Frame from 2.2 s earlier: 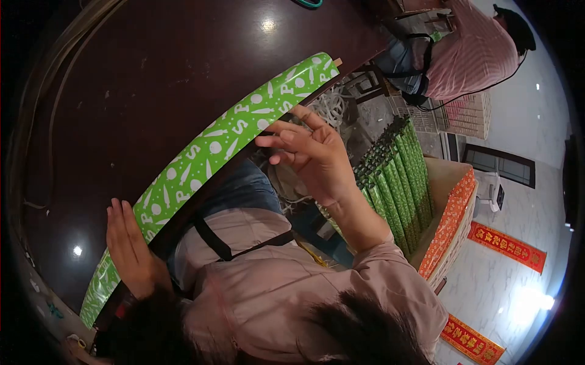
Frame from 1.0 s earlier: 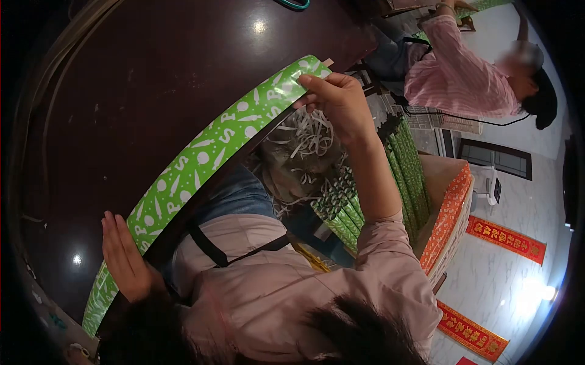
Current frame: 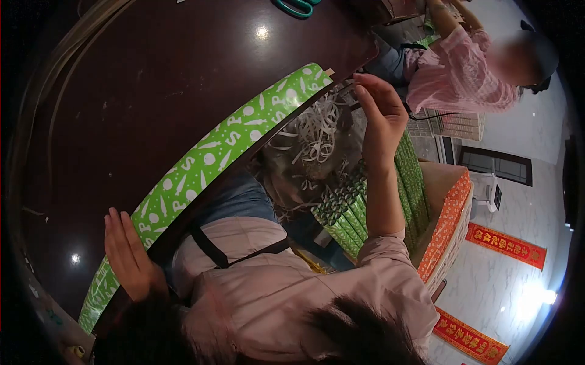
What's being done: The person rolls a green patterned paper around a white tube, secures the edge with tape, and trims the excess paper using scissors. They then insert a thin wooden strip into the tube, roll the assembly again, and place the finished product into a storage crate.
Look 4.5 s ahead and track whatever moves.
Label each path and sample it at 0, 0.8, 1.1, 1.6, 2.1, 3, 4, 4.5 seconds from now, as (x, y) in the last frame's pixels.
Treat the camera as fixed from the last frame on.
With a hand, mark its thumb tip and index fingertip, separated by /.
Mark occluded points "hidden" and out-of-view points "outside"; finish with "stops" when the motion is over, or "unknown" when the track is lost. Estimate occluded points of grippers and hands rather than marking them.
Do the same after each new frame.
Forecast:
green patterned paper roll with a wooden strip inside: (191, 174) (187, 181) (194, 171) (189, 179) (172, 197) (180, 169) (173, 159) (175, 161)
left hand: (130, 236)/(121, 208) (131, 240)/(122, 210) (129, 240)/(120, 209) (131, 241)/(123, 210) (130, 245)/(120, 217) (131, 234)/(136, 207) (120, 228)/(128, 197) (119, 229)/(128, 196)
right hand: (356, 88)/(357, 75) (341, 80)/(338, 62) (341, 81)/(339, 78) (340, 74)/(342, 69) (300, 94)/(268, 91) (298, 90)/(268, 98) (321, 62)/(297, 38) (314, 72)/(289, 47)

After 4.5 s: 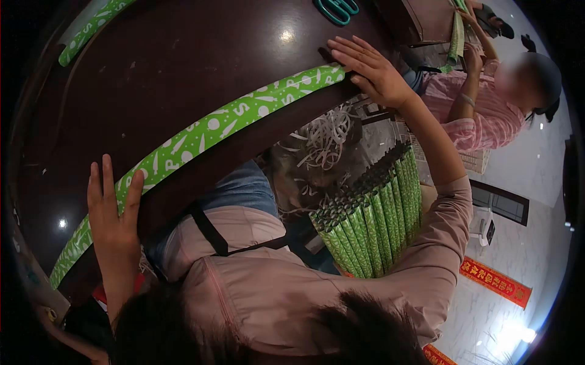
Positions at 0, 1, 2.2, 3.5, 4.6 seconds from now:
green patterned paper roll with a wooden strip inside: (196, 140) (177, 164) (162, 164) (152, 170) (142, 177)
left hand: (121, 199)/(138, 167) (128, 212)/(145, 185) (128, 209)/(134, 173) (134, 184)/(100, 153) (140, 181)/(99, 151)
right hand: (345, 81)/(327, 51) (286, 134)/(243, 143) (232, 125)/(181, 162) (220, 146)/(198, 120) (170, 183)/(154, 151)

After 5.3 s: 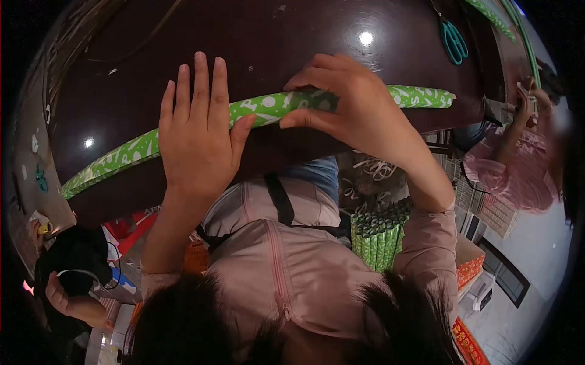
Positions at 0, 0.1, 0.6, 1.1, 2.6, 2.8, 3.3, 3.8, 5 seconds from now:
green patterned paper roll with a wooden strip inside: (263, 109) (263, 110) (260, 110) (276, 108) (319, 101) (326, 101) (342, 99) (353, 100) (296, 102)
right hand: (297, 120)/(295, 86) (300, 116)/(292, 87) (319, 114)/(298, 88) (313, 116)/(313, 87) (423, 101)/(431, 75) (441, 108)/(454, 85) (440, 101)/(465, 87) (449, 101)/(460, 97) (471, 108)/(486, 110)

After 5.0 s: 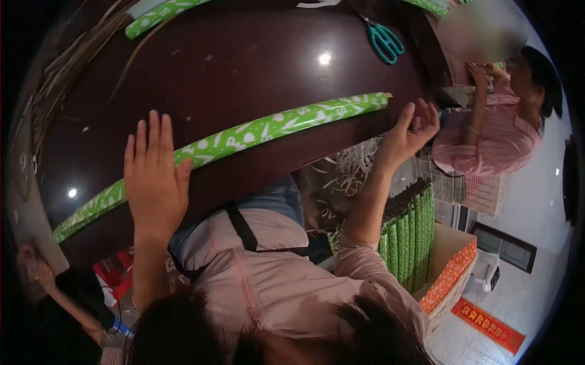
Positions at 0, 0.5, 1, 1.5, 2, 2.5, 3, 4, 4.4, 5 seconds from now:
green patterned paper roll with a wooden strip inside: (230, 141) (177, 161) (170, 166) (157, 170) (160, 168) (165, 165) (166, 166) (190, 154) (211, 144) (198, 149)
left hand: (183, 154)/(164, 116) (187, 156)/(161, 117) (171, 159)/(147, 117) (141, 193)/(134, 166) (133, 195)/(136, 172) (132, 194)/(141, 170) (133, 194)/(141, 171) (128, 196)/(141, 172) (126, 201)/(140, 172) (125, 201)/(137, 171)
right hand: (408, 102)/(425, 99) (250, 144)/(208, 151) (226, 153)/(183, 161) (231, 149)/(184, 138) (212, 165)/(164, 163) (213, 158)/(176, 161) (240, 168)/(228, 150) (283, 123)/(315, 72) (381, 96)/(403, 75) (369, 82)/(381, 64)

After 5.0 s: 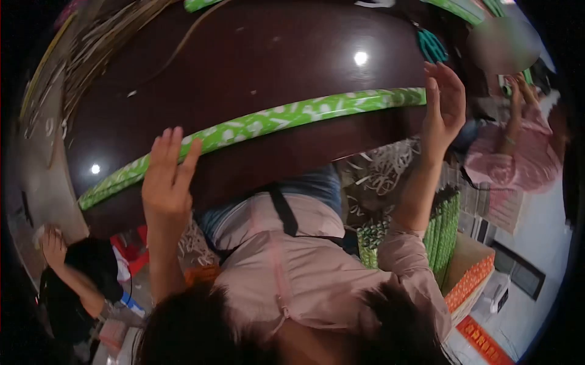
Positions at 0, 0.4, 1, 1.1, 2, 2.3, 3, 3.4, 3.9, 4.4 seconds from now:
green patterned paper roll with a wooden strip inside: (261, 123) (209, 152) (203, 164) (199, 165) (201, 165) (189, 170) (194, 167) (197, 166) (195, 166) (188, 169)
left hand: (172, 167)/(192, 137) (198, 169)/(194, 139) (162, 199)/(153, 168) (154, 201)/(146, 172) (160, 194)/(150, 177) (153, 198)/(134, 173) (180, 161)/(151, 142) (184, 165)/(149, 140) (144, 185)/(119, 166) (94, 227)/(82, 223)
right hand: (425, 82)/(435, 67) (243, 158)/(209, 130) (244, 154)/(202, 144) (244, 152)/(203, 144) (227, 163)/(184, 150) (205, 179)/(167, 164) (211, 176)/(175, 160) (219, 178)/(174, 155) (219, 171)/(175, 154) (225, 167)/(172, 155)

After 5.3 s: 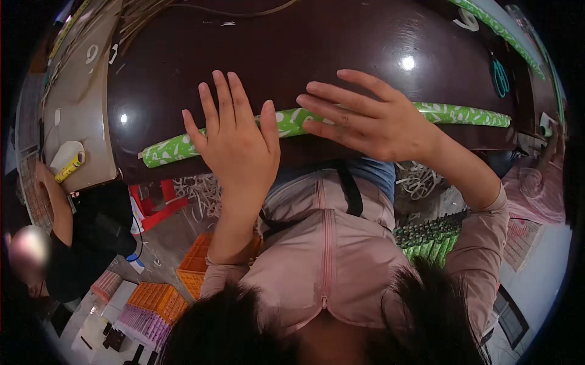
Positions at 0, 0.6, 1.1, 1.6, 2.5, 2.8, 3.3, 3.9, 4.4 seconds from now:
green patterned paper roll with a wooden strip inside: (322, 119) (333, 118) (356, 117) (360, 115) (404, 114) (381, 117) (398, 113) (448, 159) (495, 222)
left hand: (262, 104)/(232, 73) (292, 114)/(237, 74) (288, 114)/(238, 74) (286, 116)/(237, 76) (280, 113)/(241, 71) unknown
right hand: (341, 133)/(306, 121) (338, 153)/(334, 111) (457, 138)/(475, 120) (352, 115)/(385, 78) (438, 103)/(473, 82) (501, 113)/(516, 105) (525, 132)/(536, 127) (486, 179)/(503, 169) (437, 230)/(436, 220)

